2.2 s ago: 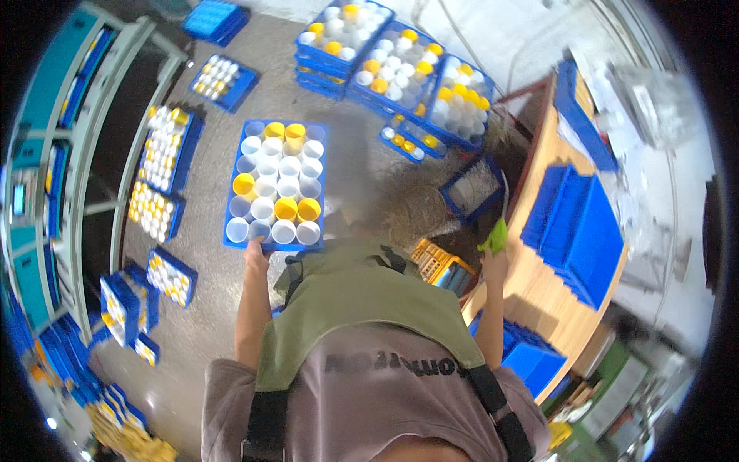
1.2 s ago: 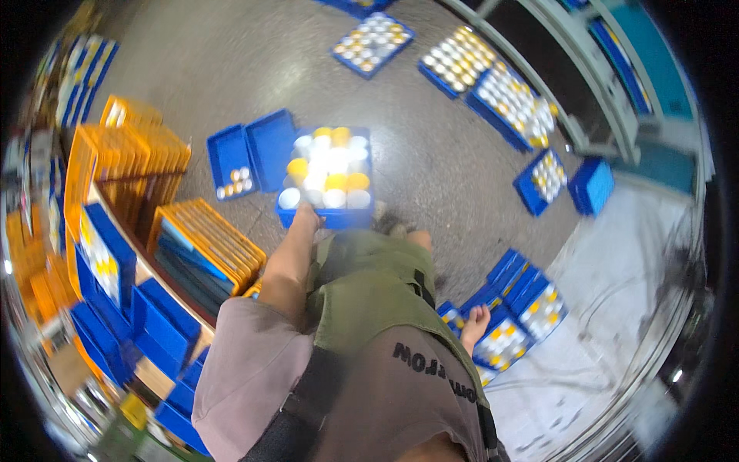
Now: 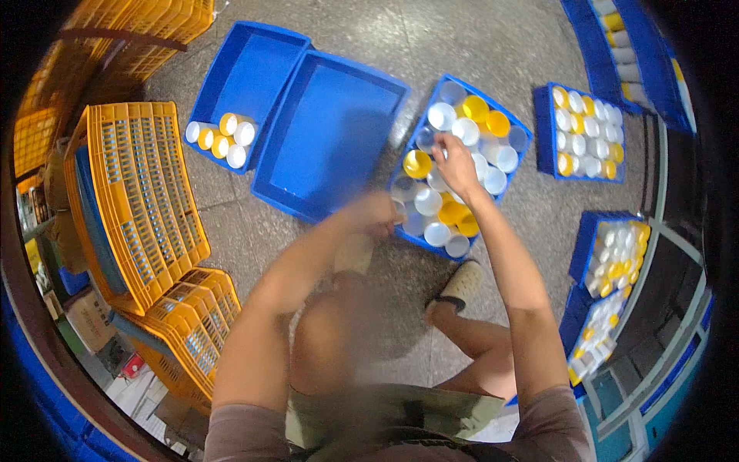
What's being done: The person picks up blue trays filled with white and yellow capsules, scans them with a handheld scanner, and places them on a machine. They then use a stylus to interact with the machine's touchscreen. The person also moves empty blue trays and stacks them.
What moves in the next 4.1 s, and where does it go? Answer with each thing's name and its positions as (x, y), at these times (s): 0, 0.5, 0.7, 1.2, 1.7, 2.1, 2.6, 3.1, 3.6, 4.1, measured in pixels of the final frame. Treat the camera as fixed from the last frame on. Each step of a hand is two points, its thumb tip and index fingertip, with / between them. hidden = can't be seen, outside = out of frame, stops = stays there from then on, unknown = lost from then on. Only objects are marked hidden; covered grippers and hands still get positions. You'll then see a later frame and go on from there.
blue tray of cups: (245, 96) (246, 97) (248, 94) (279, 100) (295, 133) stops
empty blue tray: (329, 136) (296, 190) (256, 255) stops
bunch of white and yellow cups: hidden hidden hidden hidden (455, 118) (456, 115) (461, 102) (277, 157) (289, 143) (279, 148)
bunch of white and yellow cups: hidden hidden hidden hidden (497, 146) (497, 146) (513, 136) (311, 131) (296, 102) (278, 111)
left hand: (403, 218)/(391, 223) (295, 70)/(277, 64) (308, 70)/(292, 65) (327, 129)/(322, 130) (289, 177)/(280, 183) (449, 136)/(471, 107) (457, 124)/(474, 96) (293, 169)/(270, 147) (293, 149)/(267, 137) (295, 156)/(263, 134)
right hand: (436, 149)/(439, 137) (358, 167)/(370, 159) (354, 223)/(355, 210) (437, 173)/(439, 164) (506, 161)/(514, 146) (480, 155)/(498, 122) (504, 153)/(517, 119) (341, 136)/(307, 107) (310, 113)/(286, 95) (312, 111)/(284, 82)

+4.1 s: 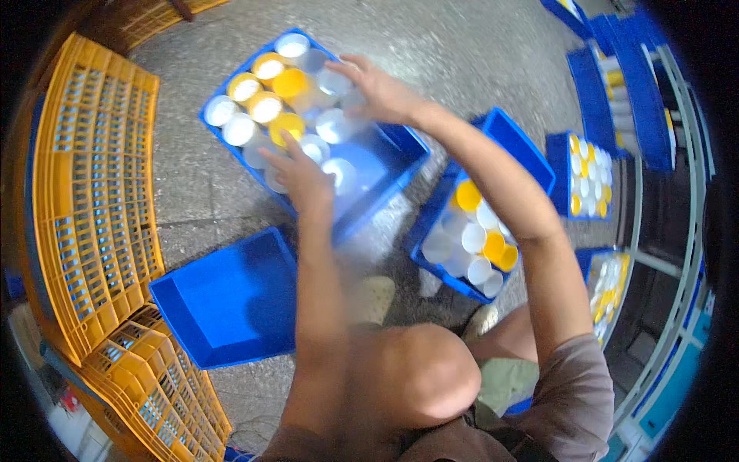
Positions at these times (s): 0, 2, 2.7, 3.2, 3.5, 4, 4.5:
bunch of yellow and clear cups: (501, 248) (387, 154) (391, 149) stops
bunch of translucent white cups: (462, 237) (388, 260) (408, 273) (401, 271) (392, 283) (371, 295) (370, 285)
yellow and white cup pair: (468, 199) (344, 241) (399, 221) (379, 207) (353, 201) (334, 209) (333, 211)
left hand: (315, 168)/(281, 129) (376, 273)/(376, 253) (420, 261)/(424, 248) (413, 262)/(428, 232) (399, 282)/(421, 249) (357, 292)/(364, 273) (351, 284)/(353, 270)
right hand: (352, 113)/(331, 66) (404, 167)/(387, 145) (400, 260)/(425, 244) (392, 213)/(400, 218) (375, 190)/(379, 198) (329, 232)/(340, 220) (340, 224)/(321, 186)

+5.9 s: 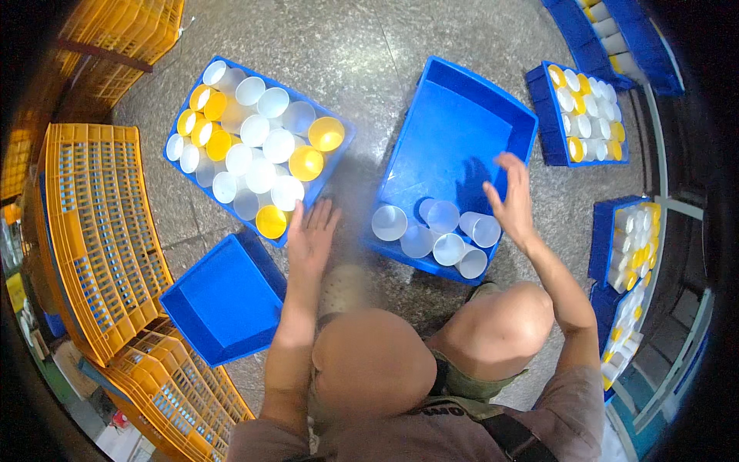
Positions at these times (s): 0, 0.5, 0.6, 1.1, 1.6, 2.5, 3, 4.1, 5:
blue tray of cups: (450, 167) (460, 182) (470, 187) hidden hidden hidden hidden hidden hidden
blue tray of cups: (259, 148) (249, 152) (240, 154) (162, 114) hidden hidden outside hidden hidden
left hand: (303, 199)/(316, 196) (301, 212)/(298, 204) (278, 218)/(278, 210) (132, 272)/(144, 263) outside unknown
right hand: (492, 187)/(502, 165) (506, 199)/(506, 197) (524, 208)/(522, 206) unknown

